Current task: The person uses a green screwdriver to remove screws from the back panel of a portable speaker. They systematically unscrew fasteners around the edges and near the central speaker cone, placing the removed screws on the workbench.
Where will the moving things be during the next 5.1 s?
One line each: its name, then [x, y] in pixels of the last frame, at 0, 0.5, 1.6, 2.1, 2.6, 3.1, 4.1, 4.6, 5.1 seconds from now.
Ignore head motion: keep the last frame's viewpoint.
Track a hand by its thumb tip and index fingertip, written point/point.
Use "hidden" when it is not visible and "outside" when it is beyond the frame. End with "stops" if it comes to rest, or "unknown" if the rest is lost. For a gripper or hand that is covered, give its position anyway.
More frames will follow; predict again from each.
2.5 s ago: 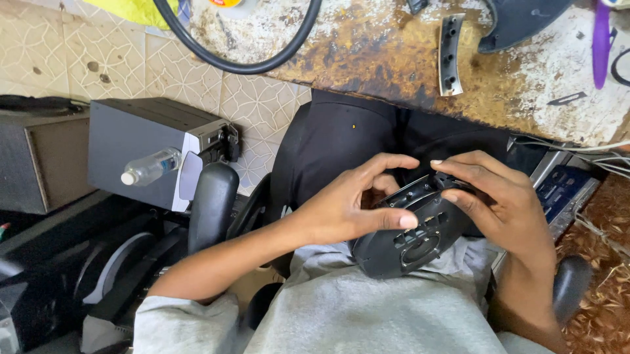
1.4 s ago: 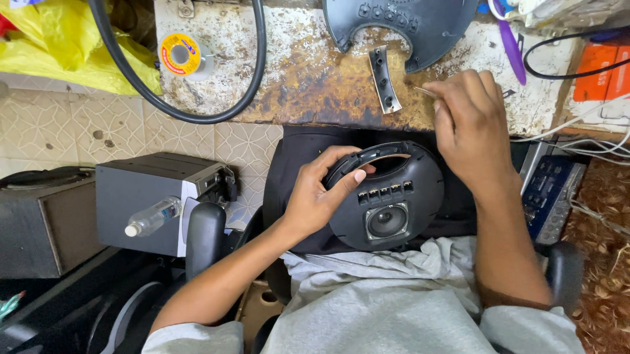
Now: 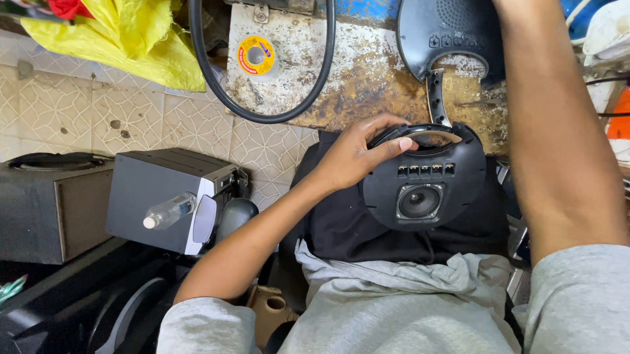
round black portable speaker body: [423, 179] [425, 177] [428, 183] [429, 183] [431, 185] [433, 184] [438, 182] stops
green and black screwdriver: hidden hidden [518, 140] [496, 149] [526, 152] [557, 183] [558, 193] [547, 184] [548, 181]
dark speaker cover with grille: [451, 28] hidden [472, 33] stops
left hand: [408, 139]/[416, 123] [408, 141]/[415, 136] [411, 142]/[417, 138] [410, 142]/[417, 135] [409, 142]/[417, 139] [410, 143]/[420, 138] [416, 143]/[425, 135] stops

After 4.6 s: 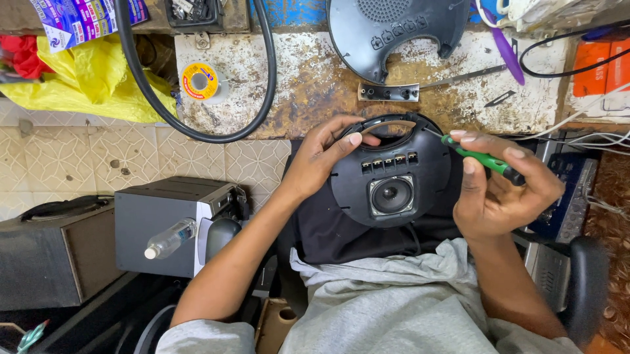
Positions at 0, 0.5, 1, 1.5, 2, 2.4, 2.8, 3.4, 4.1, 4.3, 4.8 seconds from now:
round black portable speaker body: [390, 171] [390, 173] [389, 174] [387, 181] [386, 184] stops
green and black screwdriver: [477, 157] [478, 154] [466, 157] [439, 153] [452, 167] [448, 160] [457, 155] [458, 159] [474, 162] [481, 166] [416, 172]
left hand: [358, 137]/[370, 127] [360, 136]/[372, 127] [358, 136]/[370, 128] [361, 142]/[368, 137] [361, 144]/[367, 134] [363, 147]/[357, 127] [365, 151]/[339, 128] [358, 144]/[339, 133] [355, 141]/[340, 130] [351, 139]/[343, 127] [336, 134]/[338, 137]
right hand: [476, 159]/[512, 156] [476, 155]/[514, 149] [462, 157]/[490, 163] [461, 175]/[448, 162] [472, 192]/[450, 174] [468, 182]/[460, 155] [463, 165]/[478, 155] [466, 174]/[468, 158] [464, 165]/[483, 149] [487, 166]/[484, 155] [425, 181]/[425, 170]

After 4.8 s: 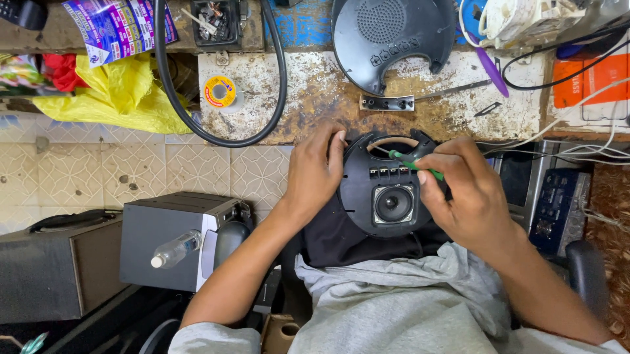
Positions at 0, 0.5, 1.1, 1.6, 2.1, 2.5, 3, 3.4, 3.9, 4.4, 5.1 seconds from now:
green and black screwdriver: [415, 165] [388, 160] [381, 164] [377, 160] [370, 160] [375, 161] [382, 164] [378, 163] [366, 153] [382, 159] [396, 160]
right hand: [423, 173]/[424, 163] [400, 165]/[401, 164] [403, 186]/[376, 172] [417, 188]/[385, 182] [423, 180]/[388, 177] [380, 179]/[407, 182] [401, 173]/[386, 168] [388, 179]/[379, 163] [381, 177]/[375, 152] [373, 186]/[387, 156] [411, 172]/[410, 167]

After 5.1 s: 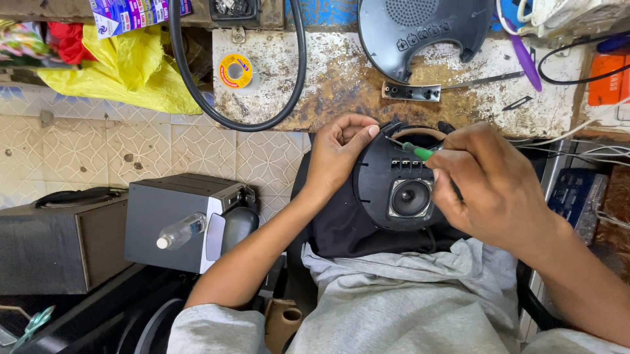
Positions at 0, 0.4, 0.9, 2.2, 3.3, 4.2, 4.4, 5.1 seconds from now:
round black portable speaker body: [408, 177] [412, 178] [415, 178] [415, 178] [431, 179] [440, 178] [440, 178] [433, 182]
green and black screwdriver: [423, 153] [435, 144] [506, 145] [457, 142] [563, 218] [545, 203] [540, 202] [493, 182]
left hand: [375, 129]/[376, 128] [383, 137]/[388, 118] [342, 99]/[346, 83] [358, 109]/[360, 93] [396, 140]/[395, 126] [396, 135]/[401, 121] [397, 136]/[400, 120] [394, 142]/[392, 126]
right hand: [439, 166]/[439, 161] [450, 156]/[454, 150] [521, 145]/[522, 139] [476, 148]/[478, 145] [565, 219]/[568, 213] [545, 201]/[542, 197] [540, 200]/[537, 195] [497, 215]/[487, 188]

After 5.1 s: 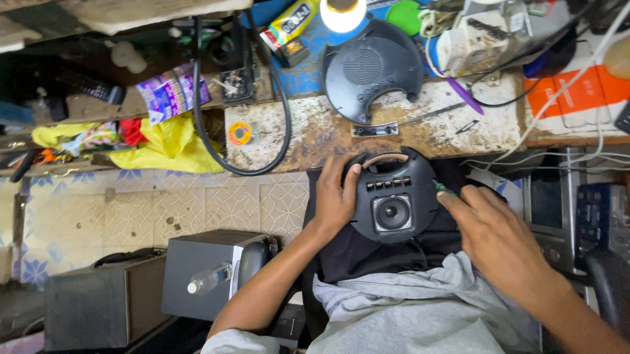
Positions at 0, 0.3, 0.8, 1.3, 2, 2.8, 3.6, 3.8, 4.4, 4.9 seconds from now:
green and black screwdriver: [445, 191] [448, 187] [444, 187] [450, 191] [445, 187] [462, 190] [481, 200] [460, 201] [426, 200] [473, 208]
left hand: [355, 168]/[356, 157] [352, 167]/[354, 156] [352, 167]/[353, 157] [354, 169]/[355, 156] [355, 167]/[356, 154] [357, 166]/[357, 153] [358, 168]/[355, 152] [365, 173]/[360, 155] [344, 156]/[342, 151] [323, 143]/[323, 132]
right hand: [455, 219]/[442, 196] [452, 202]/[468, 198] [457, 204]/[452, 193] [436, 211]/[453, 185] [455, 196]/[456, 193] [453, 199]/[464, 185] [488, 205]/[487, 200] [469, 208]/[467, 200] [433, 207]/[432, 198] [477, 212]/[485, 208]

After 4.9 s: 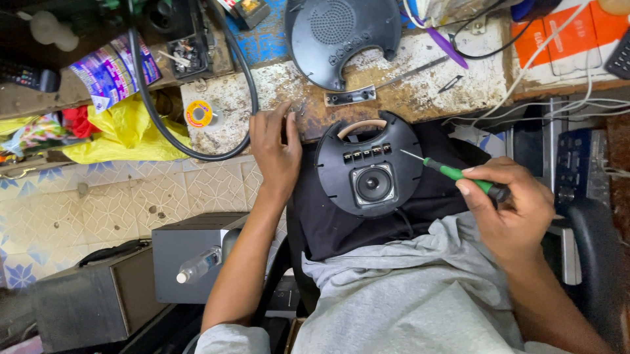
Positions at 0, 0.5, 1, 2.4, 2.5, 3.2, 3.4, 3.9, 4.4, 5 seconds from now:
green and black screwdriver: [458, 175] [475, 186] [459, 193] [426, 194] [425, 192] [418, 191] [417, 189] [422, 192] [432, 196] [435, 195]
left hand: [293, 116]/[291, 104] [339, 137]/[338, 118] [338, 136]/[340, 120] [336, 145]/[336, 128] [336, 144]/[336, 127] [345, 152]/[344, 135] [374, 172]/[370, 157] [376, 170]/[374, 164] [290, 115]/[287, 112] [272, 117]/[282, 103]
right hand: [463, 179]/[471, 174] [473, 181]/[478, 183] [457, 195]/[458, 191] [425, 213]/[423, 186] [426, 214]/[430, 193] [420, 212]/[423, 198] [425, 209]/[421, 197] [423, 210]/[426, 197] [436, 207]/[431, 189] [443, 201]/[439, 189]

